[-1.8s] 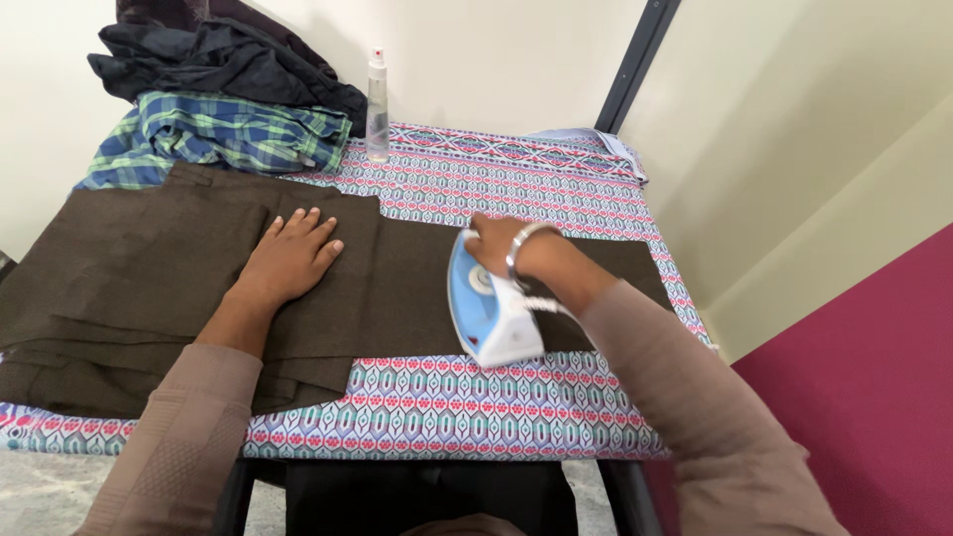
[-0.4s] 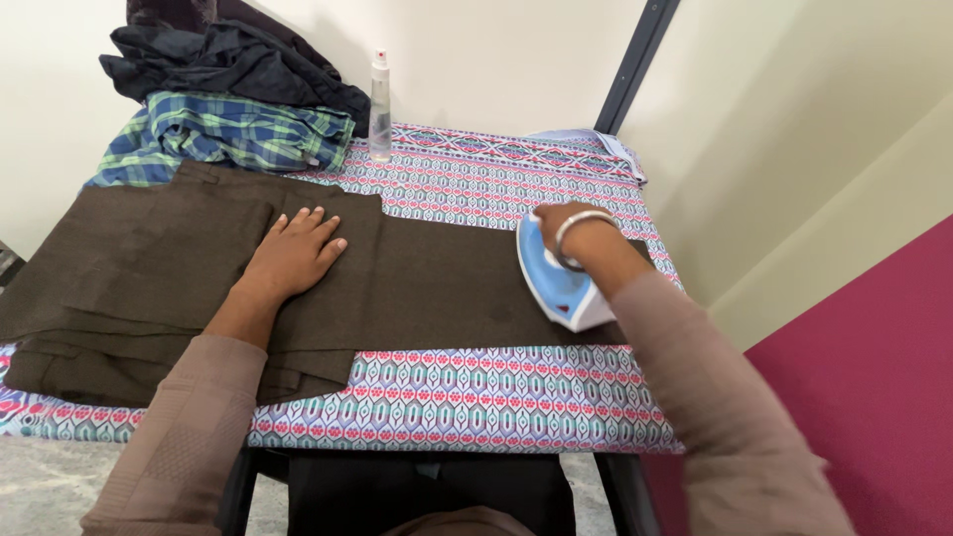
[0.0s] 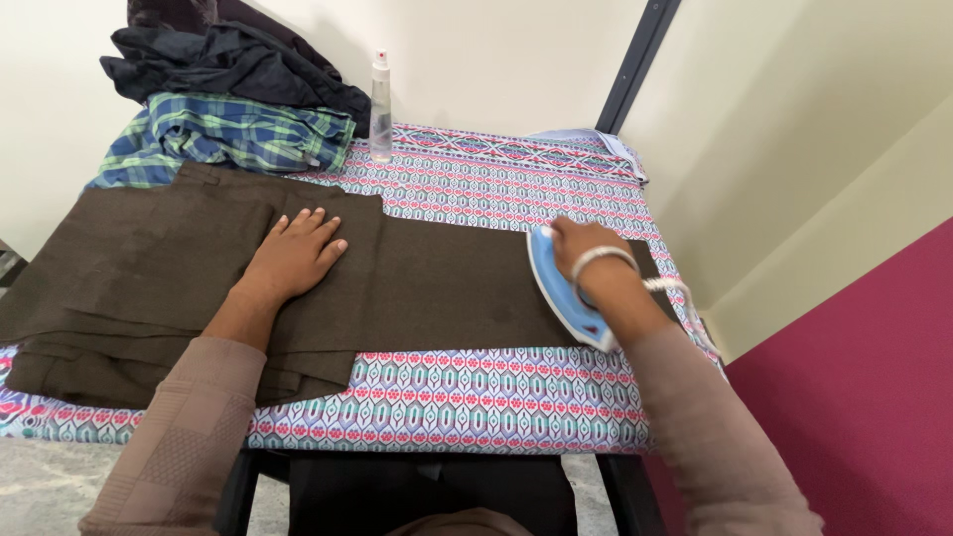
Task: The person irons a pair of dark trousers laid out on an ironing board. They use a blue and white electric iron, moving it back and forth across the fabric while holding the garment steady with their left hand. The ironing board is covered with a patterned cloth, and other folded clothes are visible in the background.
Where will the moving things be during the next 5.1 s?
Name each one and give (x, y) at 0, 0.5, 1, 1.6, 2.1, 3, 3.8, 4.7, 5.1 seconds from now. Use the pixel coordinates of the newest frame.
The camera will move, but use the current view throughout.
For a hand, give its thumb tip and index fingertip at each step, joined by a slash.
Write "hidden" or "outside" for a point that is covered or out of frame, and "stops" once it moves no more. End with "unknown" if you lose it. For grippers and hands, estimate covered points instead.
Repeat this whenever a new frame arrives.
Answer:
blue and white electric iron: (575, 287) (590, 274) (623, 315) (630, 313) (626, 272) (652, 279) (610, 287) (466, 252) (596, 264)
right hand: (556, 231)/(555, 225) (571, 219)/(572, 214) (608, 255)/(607, 249) (622, 256)/(624, 249) (616, 218)/(622, 217) (644, 223)/(649, 220) (582, 261)/(571, 246) (433, 207)/(435, 202) (570, 222)/(585, 215)

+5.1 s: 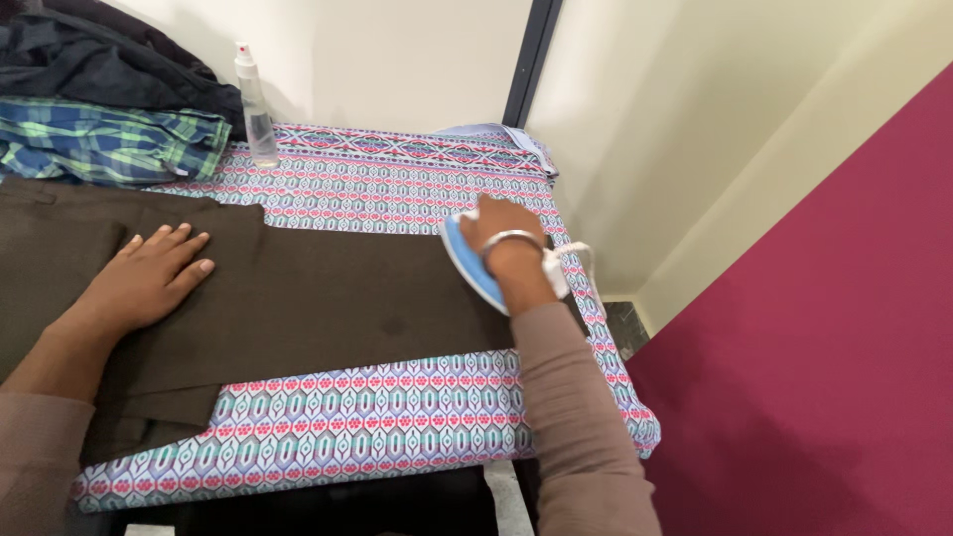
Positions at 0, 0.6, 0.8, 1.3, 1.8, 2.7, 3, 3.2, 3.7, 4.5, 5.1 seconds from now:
blue and white electric iron: (493, 261) (397, 267) (336, 257) (368, 302) (337, 251) (342, 243) (330, 268) (299, 319) (295, 248) (299, 233) (288, 292)
right hand: (461, 220)/(480, 211) (344, 234)/(367, 221) (285, 222)/(301, 200) (316, 269)/(327, 253) (278, 210)/(306, 211) (276, 209)/(299, 210) (279, 253)/(284, 247) (254, 335)/(266, 324) (246, 236)/(254, 231) (252, 214)/(262, 217) (224, 269)/(243, 272)

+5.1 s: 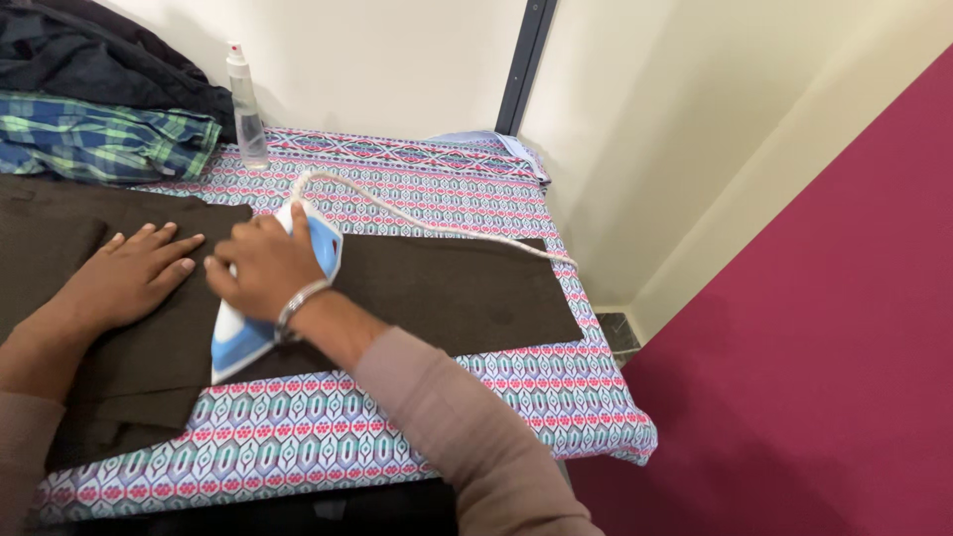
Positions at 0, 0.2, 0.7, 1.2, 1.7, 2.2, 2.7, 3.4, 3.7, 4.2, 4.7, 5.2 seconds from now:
blue and white electric iron: (276, 292) (288, 245) (271, 314) (284, 230) (274, 316) (279, 259) (297, 251) (326, 264) (336, 263) (362, 253) (376, 301) (394, 273)
right hand: (211, 268)/(230, 271) (235, 223)/(250, 227) (190, 315)/(223, 306) (223, 205)/(240, 209) (220, 315)/(242, 311) (229, 238)/(244, 237) (249, 233)/(262, 234) (286, 242)/(297, 245) (299, 249)/(312, 249) (329, 231)/(340, 233) (349, 291)/(366, 291) (367, 261)/(384, 261)

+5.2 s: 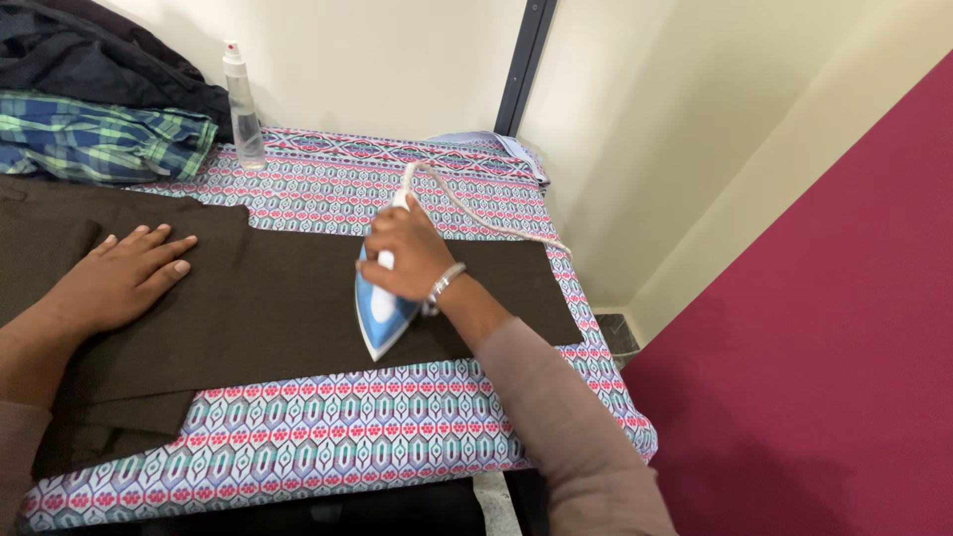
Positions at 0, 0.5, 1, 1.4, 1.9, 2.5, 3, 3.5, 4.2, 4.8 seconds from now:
blue and white electric iron: (390, 280) (406, 265) (418, 312) (424, 272) (441, 323) (445, 272) (462, 306) (475, 283) (504, 279) (502, 250)
right hand: (363, 268)/(381, 268) (384, 245)/(387, 239) (405, 302)/(413, 300) (407, 249)/(415, 246) (429, 315)/(437, 312) (434, 254)/(428, 227) (453, 274)/(444, 262) (461, 252)/(465, 219) (487, 252)/(497, 218) (481, 225)/(492, 207)

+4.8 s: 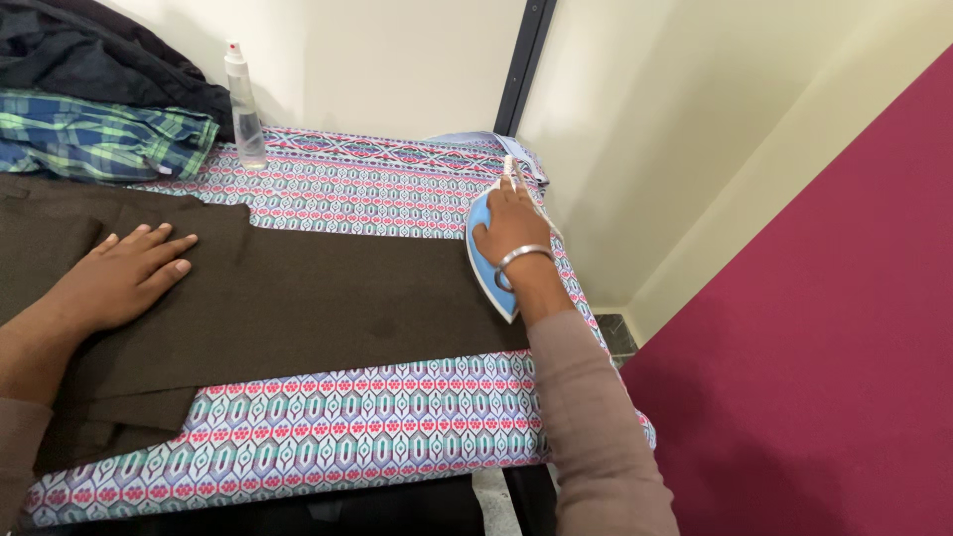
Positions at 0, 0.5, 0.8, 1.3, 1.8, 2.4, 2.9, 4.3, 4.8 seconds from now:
blue and white electric iron: (502, 250) (504, 292) (481, 304) (394, 287) (534, 300) (535, 278) (450, 308) (553, 266) (460, 300)
right hand: (481, 224)/(492, 206) (535, 268)/(499, 251) (507, 285)/(486, 262) (336, 247)/(354, 241) (505, 242)/(519, 241) (503, 226)/(522, 225) (411, 282)/(426, 262) (527, 222)/(551, 217) (421, 274)/(443, 257)

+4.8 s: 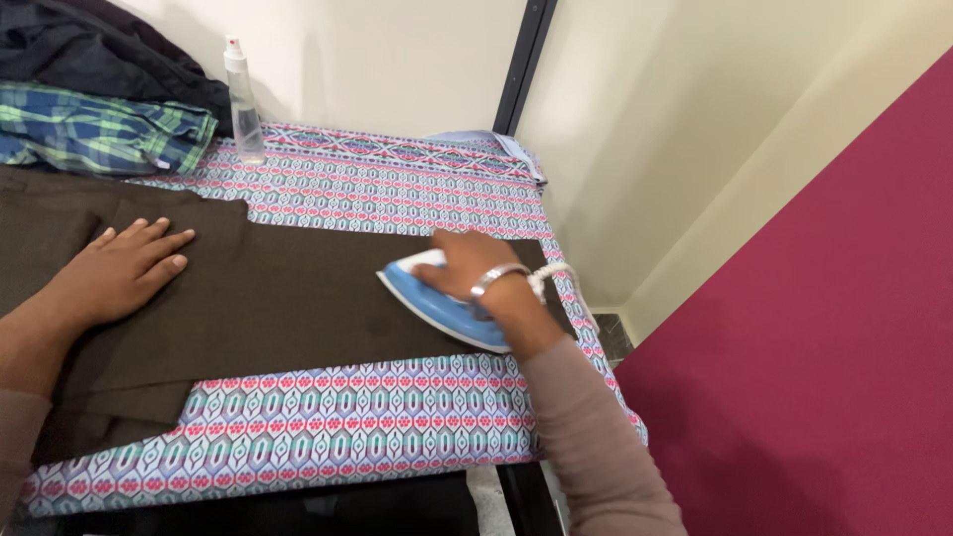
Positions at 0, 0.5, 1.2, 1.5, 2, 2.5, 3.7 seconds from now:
blue and white electric iron: (454, 299) (274, 282) (352, 355) (421, 265) (439, 160) (444, 117) (431, 100)
right hand: (416, 272)/(439, 255) (226, 221)/(254, 213) (321, 320)/(340, 284) (408, 237)/(420, 211) (439, 146)/(457, 138) (440, 98)/(464, 95) (423, 81)/(454, 82)

